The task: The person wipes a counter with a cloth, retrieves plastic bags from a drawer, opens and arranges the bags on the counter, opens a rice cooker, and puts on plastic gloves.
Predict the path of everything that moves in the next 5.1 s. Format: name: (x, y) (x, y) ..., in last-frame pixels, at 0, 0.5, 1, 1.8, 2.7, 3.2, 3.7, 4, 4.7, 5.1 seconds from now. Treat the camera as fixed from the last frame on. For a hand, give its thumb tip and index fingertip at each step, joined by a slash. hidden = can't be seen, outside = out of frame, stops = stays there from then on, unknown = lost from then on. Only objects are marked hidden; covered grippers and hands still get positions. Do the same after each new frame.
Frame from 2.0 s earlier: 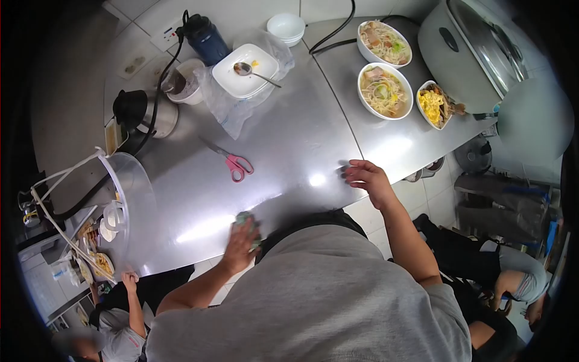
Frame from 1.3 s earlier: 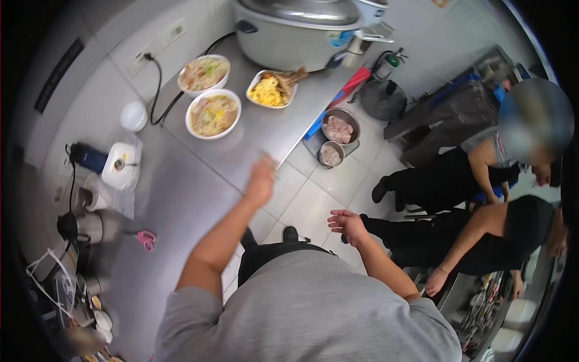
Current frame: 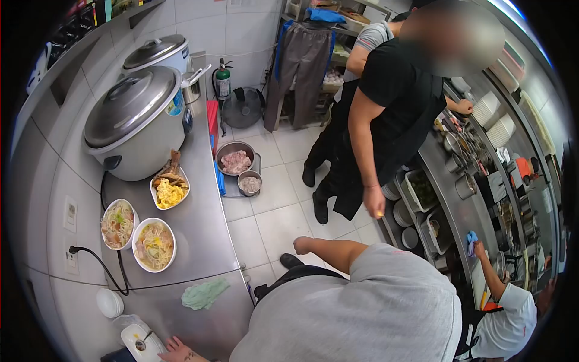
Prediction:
green cleaning cloth: (204, 294) (204, 294) (204, 294) (140, 299) (317, 315) (232, 353) outside (204, 307) outside outside
white square bowl with spoon and clear plastic bag: (142, 343) (142, 343) (141, 344) outside outside outside (370, 360) outside outside outside
left hand: (156, 351)/(163, 352) outside/(174, 358) (151, 361)/(155, 356) outside outside outside (382, 348)/(376, 350) (382, 358)/(376, 360) outside outside
right hand: (299, 253)/(300, 251) (301, 253)/(298, 249) (268, 264)/(264, 261) (152, 318)/(136, 300) (303, 326)/(313, 337) (260, 349)/(244, 358) outside (238, 316)/(216, 318) outside outside

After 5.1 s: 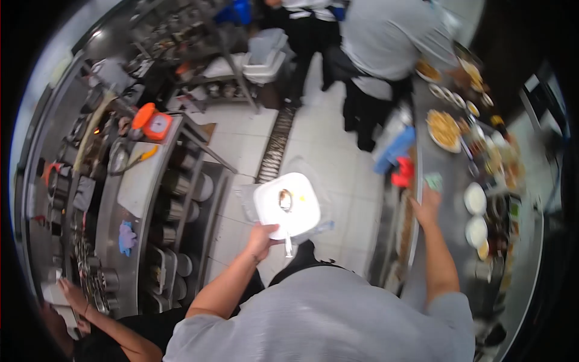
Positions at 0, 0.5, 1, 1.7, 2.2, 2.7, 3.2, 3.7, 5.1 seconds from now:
green cleaning cloth: (433, 182) (397, 173) (302, 62) (328, 31) outside outside outside hidden hidden
white square bowl with spoon and clear plastic bag: (287, 205) (259, 87) (258, 36) outside outside outside outside outside outside
left hand: (278, 225)/(279, 219) (261, 114)/(265, 115) (257, 60)/(258, 62) (295, 11)/(298, 13) (297, 0)/(299, 1) outside outside outside outside
right hand: (413, 202)/(427, 183) (386, 178)/(398, 172) (300, 56)/(307, 59) (333, 26)/(333, 27) outside (354, 26)/(356, 28) outside outside outside

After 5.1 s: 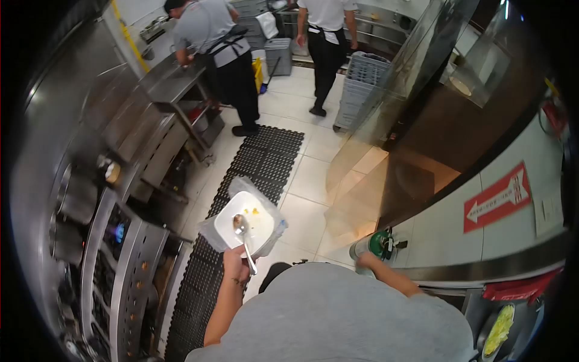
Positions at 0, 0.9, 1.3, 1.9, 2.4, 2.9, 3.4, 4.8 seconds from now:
green cleaning cloth: hidden hidden hidden (322, 135) (372, 117) (387, 204) (378, 333) hidden
white square bowl with spoon and clear plastic bag: (244, 224) (332, 50) (360, 36) (385, 30) hidden hidden hidden hidden
left hand: (245, 245)/(249, 240) (324, 66)/(326, 69) (353, 46)/(354, 48) (380, 39)/(376, 46) (384, 113)/(383, 123) (398, 217)/(395, 216) (384, 339)/(380, 338) outside
right hand: (357, 266)/(359, 263) (351, 190)/(353, 194) (370, 121)/(370, 127) (334, 135)/(330, 141) (375, 117)/(379, 125) (317, 226)/(313, 232) (234, 242)/(232, 240) unknown

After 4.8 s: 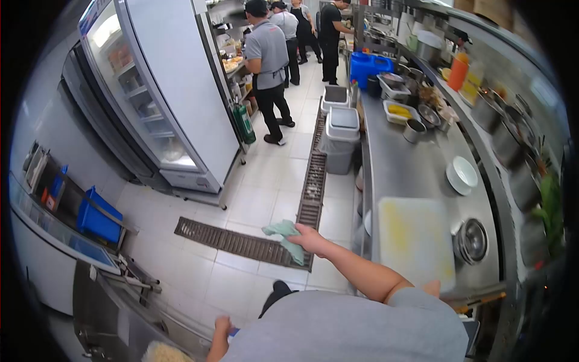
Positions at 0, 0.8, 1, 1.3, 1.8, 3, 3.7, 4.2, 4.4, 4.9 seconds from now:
green cleaning cloth: (287, 237) (305, 151) (307, 141) (294, 113) hidden (363, 47) (331, 74) (291, 85) (293, 89) (290, 92)
left hand: (232, 323)/(228, 321) (232, 177)/(232, 178) (219, 186)/(217, 189) (230, 148)/(228, 151) (299, 105)/(298, 108) (275, 80)/(271, 85) (269, 72)/(266, 74) (266, 81)/(264, 82) (262, 83)/(261, 84) (261, 86)/(260, 87)
right hand: (288, 238)/(290, 230) (333, 206)/(334, 207) (310, 139)/(311, 140) (301, 114)/(299, 114) (344, 159)/(345, 164) (364, 47)/(364, 48) (332, 72)/(333, 74) (294, 84)/(294, 86) (295, 87)/(295, 90) (292, 90)/(292, 93)

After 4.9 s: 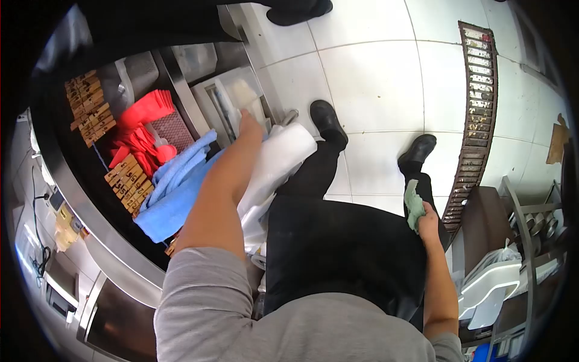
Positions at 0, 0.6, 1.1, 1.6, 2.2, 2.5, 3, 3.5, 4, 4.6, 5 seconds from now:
green cleaning cloth: (413, 205) (424, 194) (353, 118) (290, 97) (296, 108) (327, 114) (280, 118) (433, 243) (443, 269) (507, 262) hidden
blue and white pack of plastic bags: (222, 109) (222, 109) (222, 109) (222, 109) (222, 109) (285, 122) (303, 146) (500, 303) (483, 349) hidden hidden
small clear plastic container: (244, 98) (247, 80) (254, 89) (271, 94) (295, 101) (296, 109) (299, 113) (299, 113) hidden hidden hidden
left hand: (254, 137)/(252, 129) (262, 91)/(260, 92) (253, 121)/(251, 113) (265, 102)/(255, 89) (256, 73)/(250, 60) (253, 85)/(244, 75) (255, 158)/(248, 150) (390, 322)/(409, 303) (491, 357)/(512, 338) unknown
right hand: (423, 219)/(419, 202) (431, 208)/(427, 188) (307, 135)/(321, 118) (265, 112)/(270, 94) (285, 123)/(287, 106) (318, 129)/(319, 118) (278, 153)/(287, 132) (474, 278)/(473, 265) (470, 326)/(475, 314) (507, 337)/(517, 326) unknown

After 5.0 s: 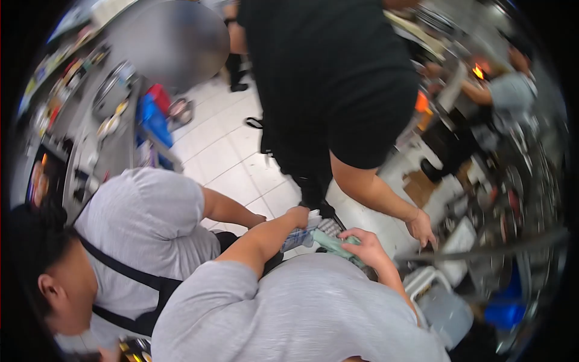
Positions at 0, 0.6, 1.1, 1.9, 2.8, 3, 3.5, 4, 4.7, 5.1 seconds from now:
green cleaning cloth: (335, 244) (311, 191) (240, 141) (117, 148) stops
blue and white pack of plastic bags: (301, 233) (229, 199) (192, 180) (119, 157) (114, 159) stops
dark sauce bottle with red cap: hidden hidden hidden hidden (83, 69) (83, 69) (87, 69) (91, 70) (110, 123) (106, 133)
left hand: (304, 228)/(305, 215) (221, 196)/(216, 193) (182, 172)/(176, 172) (110, 146)/(107, 156) (110, 110)/(109, 113) (109, 108)/(108, 111) (111, 106)/(111, 109) (99, 88)/(91, 93) (115, 116)/(108, 124) (110, 125)/(103, 135)
right hand: (345, 245)/(344, 237) (296, 164)/(293, 164) (211, 122)/(209, 122) (117, 117)/(113, 120) (86, 65)/(88, 60) (81, 67)/(84, 63) (83, 67)/(85, 64) (93, 65)/(90, 64) (62, 106)/(61, 111) (70, 86)/(66, 88)

